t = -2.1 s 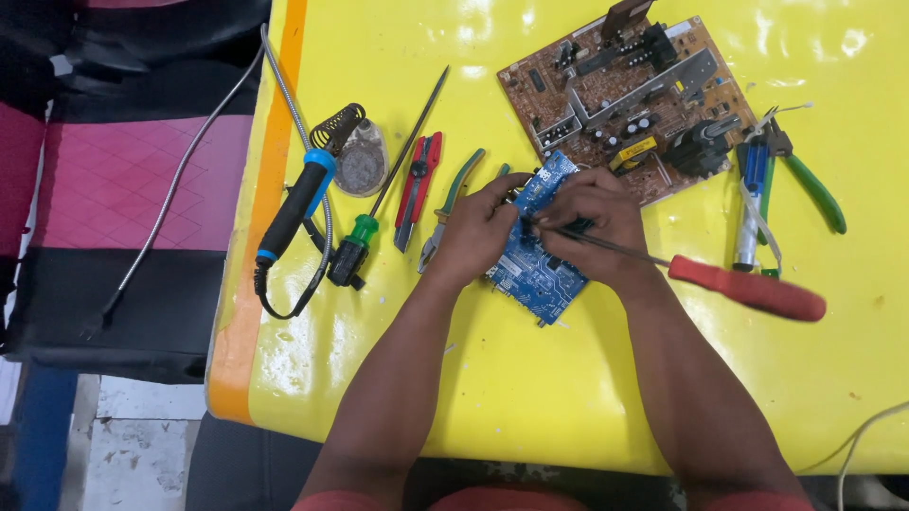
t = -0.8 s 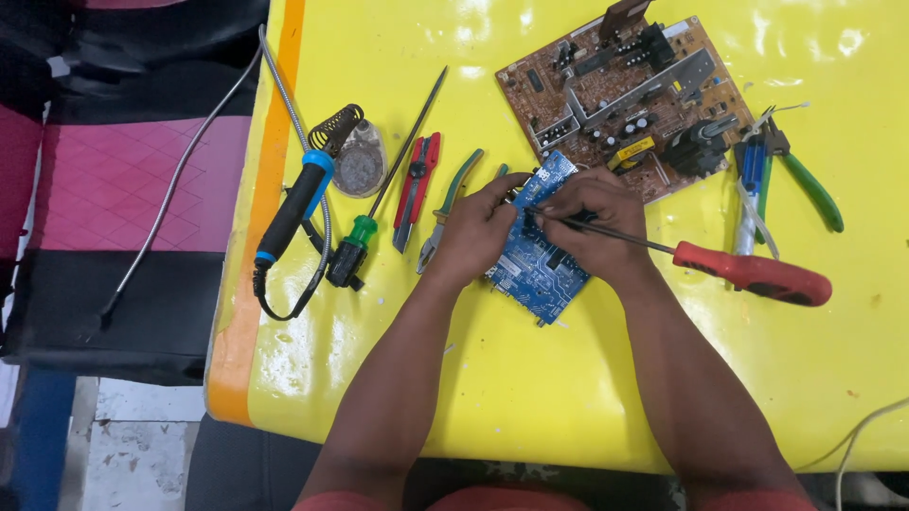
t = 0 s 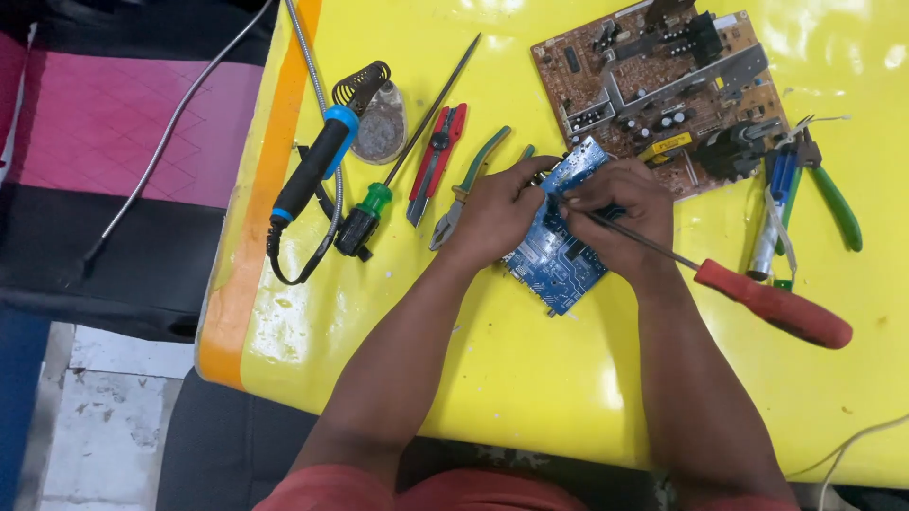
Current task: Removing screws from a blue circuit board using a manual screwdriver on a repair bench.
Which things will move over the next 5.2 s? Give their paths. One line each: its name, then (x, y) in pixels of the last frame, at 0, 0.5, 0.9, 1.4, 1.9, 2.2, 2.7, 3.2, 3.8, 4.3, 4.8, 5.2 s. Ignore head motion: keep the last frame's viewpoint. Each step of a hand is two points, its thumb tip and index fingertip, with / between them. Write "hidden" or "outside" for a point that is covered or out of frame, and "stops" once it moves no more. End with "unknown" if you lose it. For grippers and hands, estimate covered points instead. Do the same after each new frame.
red-handled screwdriver: (706, 273) (697, 271) (705, 277) (705, 260) (698, 245) (693, 250) (706, 252) (707, 251) (711, 243) (712, 241) (712, 246) (707, 251)
left hand: (531, 189)/(549, 162) (526, 165)/(547, 147) (532, 171)/(553, 153) (516, 179)/(536, 155) (511, 187)/(533, 160) stops

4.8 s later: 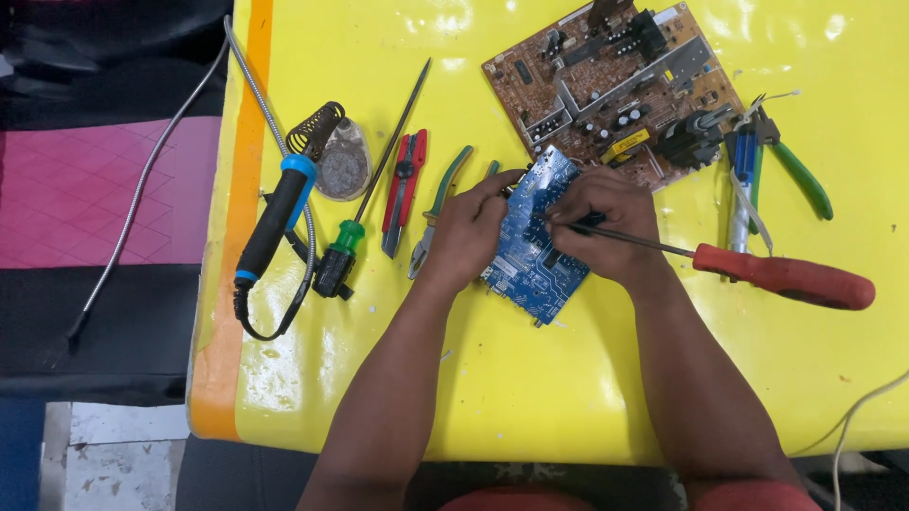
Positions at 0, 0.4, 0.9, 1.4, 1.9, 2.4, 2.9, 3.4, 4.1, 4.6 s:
red-handled screwdriver: (703, 257) (699, 262) (696, 264) (695, 257) (697, 264) (693, 269) (691, 270) (692, 272) (693, 267) (695, 264)

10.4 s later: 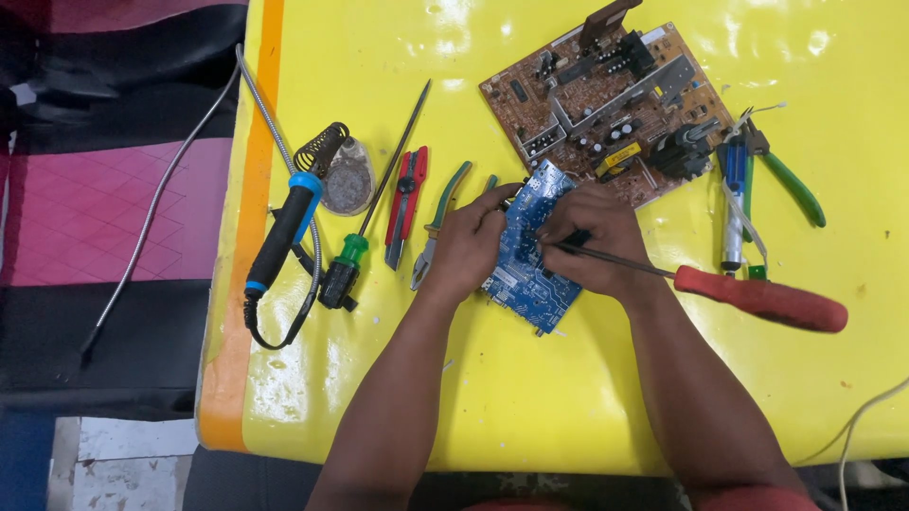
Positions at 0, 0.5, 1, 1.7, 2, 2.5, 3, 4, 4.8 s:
red-handled screwdriver: (685, 278) (683, 272) (686, 274) (688, 275) (687, 275) (685, 272) (682, 278) (719, 269) (712, 281)
left hand: (492, 218)/(515, 188) (493, 218)/(514, 188) (493, 218)/(516, 188) (493, 218)/(515, 188) (493, 220)/(513, 188) (492, 218)/(513, 188) (493, 219)/(515, 187) (530, 223)/(520, 194) (523, 227)/(514, 221)
right hand: (531, 240)/(544, 247) (529, 245)/(546, 247) (534, 237)/(549, 241) (536, 234)/(549, 239) (537, 239)/(551, 245) (531, 243)/(546, 248) (540, 228)/(553, 229) (574, 196)/(588, 195) (568, 213)/(582, 206)

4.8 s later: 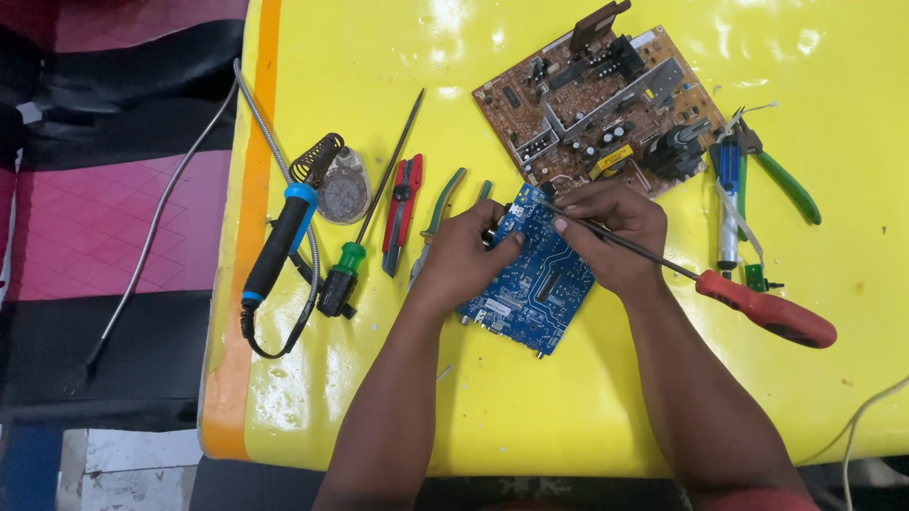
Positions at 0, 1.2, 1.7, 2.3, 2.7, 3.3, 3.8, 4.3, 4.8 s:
red-handled screwdriver: (706, 282) (676, 300) (621, 312) (619, 309) (652, 298) (657, 293) (728, 269) (700, 247) (689, 292)
left hand: (517, 233)/(509, 227) (516, 221)/(497, 222) (525, 219)/(500, 214) (528, 220)/(502, 217) (529, 228)/(503, 218) (512, 201)/(499, 218) (508, 212)/(491, 191) (502, 210)/(489, 192) (498, 205)/(489, 187)
right hand: (561, 218)/(574, 211) (586, 185)/(583, 162) (542, 214)/(556, 186) (541, 220)/(555, 185) (561, 211)/(555, 185) (568, 204)/(550, 182) (577, 197)/(571, 173) (550, 226)/(552, 214) (555, 217)/(566, 209)

